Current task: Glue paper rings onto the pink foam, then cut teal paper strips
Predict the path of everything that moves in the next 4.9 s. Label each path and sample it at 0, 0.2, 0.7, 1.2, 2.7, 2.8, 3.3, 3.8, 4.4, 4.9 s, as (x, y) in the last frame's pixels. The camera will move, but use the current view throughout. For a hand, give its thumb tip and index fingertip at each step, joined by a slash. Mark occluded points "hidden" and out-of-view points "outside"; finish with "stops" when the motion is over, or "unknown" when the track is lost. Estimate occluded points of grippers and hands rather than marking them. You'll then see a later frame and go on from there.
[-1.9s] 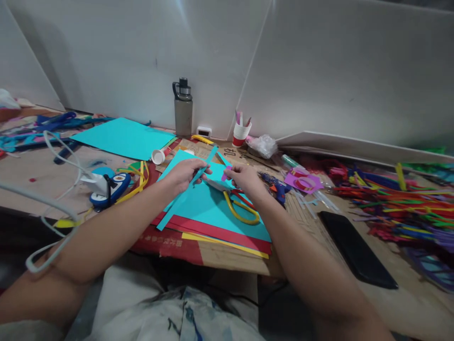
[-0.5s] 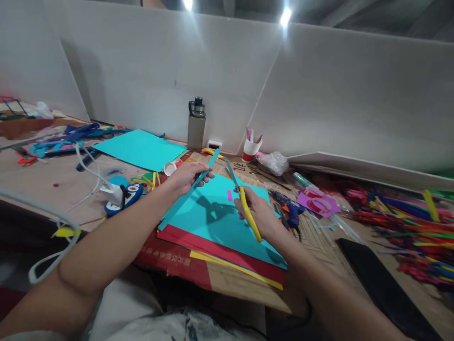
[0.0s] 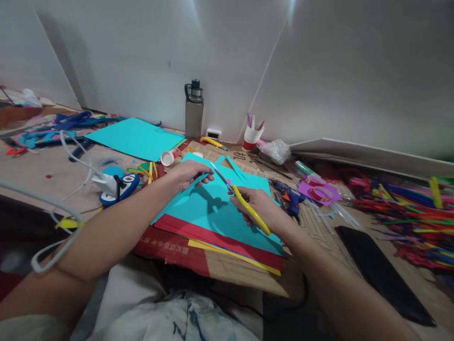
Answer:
yellow and red handled scissors: (238, 195) (238, 196) (238, 198) (238, 199) (239, 198) (238, 198) (237, 198) (236, 204) (229, 216) (229, 216)
long teal paper strip: (199, 180) (200, 182) (199, 184) (196, 188) (192, 191) (192, 191) (190, 191) (188, 183) (210, 176) (209, 171)
left hand: (211, 170)/(212, 174) (211, 173)/(213, 176) (211, 173)/(213, 177) (211, 177)/(212, 180) (210, 181)/(211, 184) (209, 181)/(210, 184) (208, 184)/(209, 185) (210, 174)/(208, 177) (225, 164)/(224, 158) (219, 167)/(213, 171)
right hand: (231, 197)/(228, 197) (231, 198)/(228, 200) (231, 200)/(229, 202) (231, 201)/(230, 207) (228, 202)/(236, 212) (228, 203)/(238, 212) (226, 206)/(240, 215) (229, 210)/(233, 216) (228, 165)/(224, 169) (231, 151)/(228, 158)

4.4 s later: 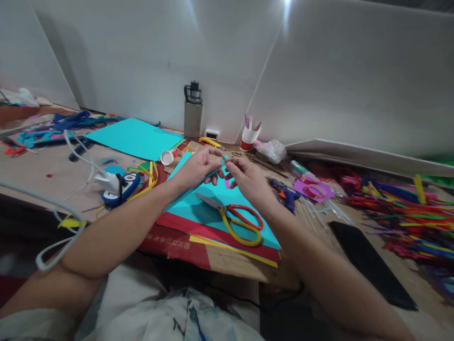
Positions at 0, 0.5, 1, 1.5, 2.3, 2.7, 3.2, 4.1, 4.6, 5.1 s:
yellow and red handled scissors: (229, 212) (229, 212) (229, 212) (229, 212) (229, 212) (229, 212) (229, 212) (229, 212) (224, 212) (240, 188)
long teal paper strip: (211, 174) (209, 170) (198, 163) (200, 166) (204, 176) (204, 177) (202, 179) (197, 170) (196, 163) (197, 165)
short teal paper strip: hidden hidden (212, 172) (216, 167) (216, 161) (217, 162) (218, 163) (226, 162) (234, 169) (234, 169)
left hand: (225, 163)/(223, 157) (218, 166)/(213, 170) (204, 156)/(203, 161) (206, 160)/(204, 165) (215, 166)/(213, 169) (216, 166)/(214, 169) (214, 167)/(214, 171) (204, 162)/(205, 167) (202, 155)/(203, 159) (203, 157)/(204, 161)
right hand: (227, 163)/(224, 167) (231, 150)/(227, 157) (210, 182)/(211, 176) (220, 164)/(221, 163) (223, 154)/(224, 154) (222, 155)/(224, 153) (225, 155)/(224, 151) (219, 174)/(221, 169) (240, 225)/(226, 210) (236, 194)/(231, 182)

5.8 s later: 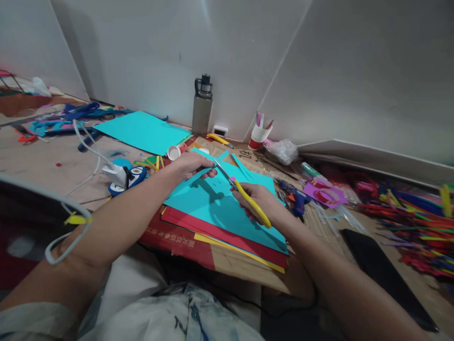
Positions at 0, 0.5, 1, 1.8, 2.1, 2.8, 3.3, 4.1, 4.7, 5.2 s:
yellow and red handled scissors: (240, 189) (239, 192) (238, 192) (241, 198) (227, 213) stops
long teal paper strip: (201, 173) (200, 175) (197, 178) (193, 169) (202, 165) (222, 164) (208, 156) (206, 158) (206, 159) (210, 161)
short teal paper strip: hidden (224, 165) (224, 165) (224, 165) (224, 165) (224, 165) (224, 165) (212, 169) (213, 169) (223, 165)
left hand: (215, 164)/(215, 168) (213, 165)/(214, 169) (211, 171)/(212, 173) (208, 158)/(208, 160) (218, 151)/(216, 154) (229, 162)/(226, 164) (211, 155)/(208, 160) (208, 157)/(207, 161) (208, 159)/(207, 163) (213, 160)/(210, 164)
right hand: (233, 192)/(230, 193) (231, 193)/(230, 198) (228, 195)/(233, 203) (232, 202)/(235, 209) (236, 223)/(227, 210) (233, 156)/(233, 162) (217, 169)/(219, 168) (213, 176)/(214, 169) (222, 168)/(222, 165) (224, 164)/(230, 155)

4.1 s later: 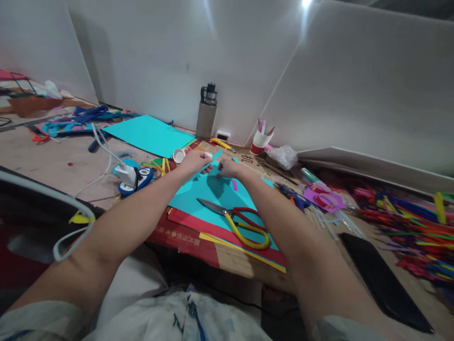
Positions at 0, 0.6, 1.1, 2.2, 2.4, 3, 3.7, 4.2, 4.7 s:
long teal paper strip: (211, 161) (210, 162) (215, 164) (218, 169) (219, 169) (217, 169) (217, 167) (217, 167) (212, 172)
short teal paper strip: (219, 170) (221, 170) (229, 167) (231, 163) (231, 163) (230, 162) (230, 160) (228, 162) (228, 163)
left hand: (213, 160)/(212, 164) (213, 162)/(211, 166) (218, 163)/(215, 167) (224, 168)/(222, 169) (223, 169)/(223, 169) (224, 166)/(222, 169) stops
right hand: (216, 178)/(218, 172) (226, 171)/(226, 168) (228, 167)/(233, 159) (230, 163)/(234, 158) (230, 163)/(232, 159) (230, 161)/(232, 160) (230, 161)/(233, 160) (229, 158)/(232, 158) (230, 158)/(230, 154)

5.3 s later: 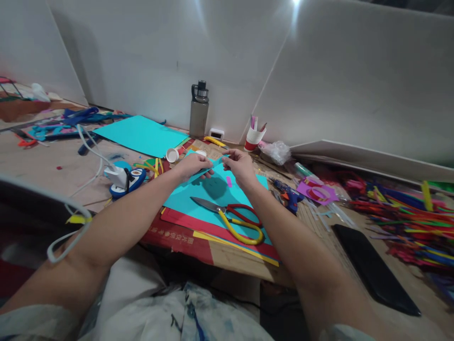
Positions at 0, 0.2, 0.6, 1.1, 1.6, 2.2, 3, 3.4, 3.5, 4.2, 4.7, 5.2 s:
yellow and red handled scissors: (226, 211) (226, 211) (226, 211) (226, 211) (224, 212) (242, 188) (232, 184) (231, 185) (231, 185) (228, 186) (228, 189) (224, 204)
long teal paper strip: (200, 174) (200, 174) (198, 172) (199, 166) (200, 165) (199, 165) (198, 171) (196, 172) (196, 172) (192, 175) (189, 178) (197, 164)
short teal paper strip: (218, 162) (217, 162) (219, 160) (233, 162) (234, 166) stops
left hand: (215, 165)/(212, 169) (214, 166)/(210, 167) (210, 165)/(207, 168) (208, 161)/(204, 164) (208, 159)/(206, 162) (207, 158)/(206, 162) (208, 162)/(208, 164) (207, 163)/(208, 166) (207, 163)/(207, 167) (208, 168)/(205, 169) (205, 174)/(204, 173) (207, 152)/(206, 155)
right hand: (222, 158)/(223, 154) (221, 159)/(222, 155) (223, 159)/(224, 154) (225, 167)/(227, 161) (244, 227)/(227, 209) (238, 192)/(237, 186) (224, 185)/(225, 187) (222, 185)/(223, 188) (222, 185)/(223, 188) (220, 188)/(221, 192) (217, 192)/(227, 202) (229, 211)/(225, 202)

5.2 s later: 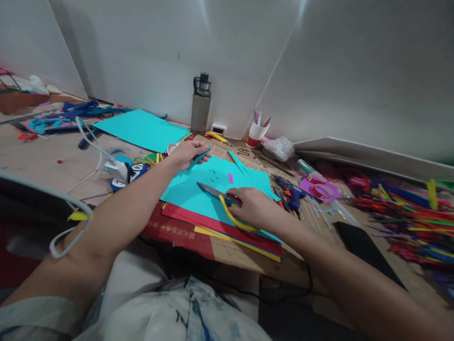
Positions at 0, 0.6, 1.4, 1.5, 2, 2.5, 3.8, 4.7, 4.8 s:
long teal paper strip: (199, 159) (211, 163) (201, 153) (202, 154) (201, 151) (201, 153) (208, 159) (212, 158) (211, 159)
short teal paper strip: (216, 159) (213, 160) (210, 161) (211, 161) (211, 159) (215, 158) (217, 149) stops
left hand: (209, 148)/(208, 150) (224, 155)/(222, 153) (206, 150)/(203, 153) (206, 149)/(204, 152) (205, 149)/(204, 152) (205, 150)/(203, 154) (217, 153)/(215, 153) (217, 151)/(218, 154) (217, 155)/(216, 155)
right hand: (230, 206)/(226, 198) (223, 155)/(223, 160) (214, 165)/(211, 161) (214, 165)/(212, 162) (209, 160)/(210, 157) (217, 154)/(220, 154) (220, 143)/(224, 146) (224, 143)/(229, 145) (224, 143)/(228, 146)

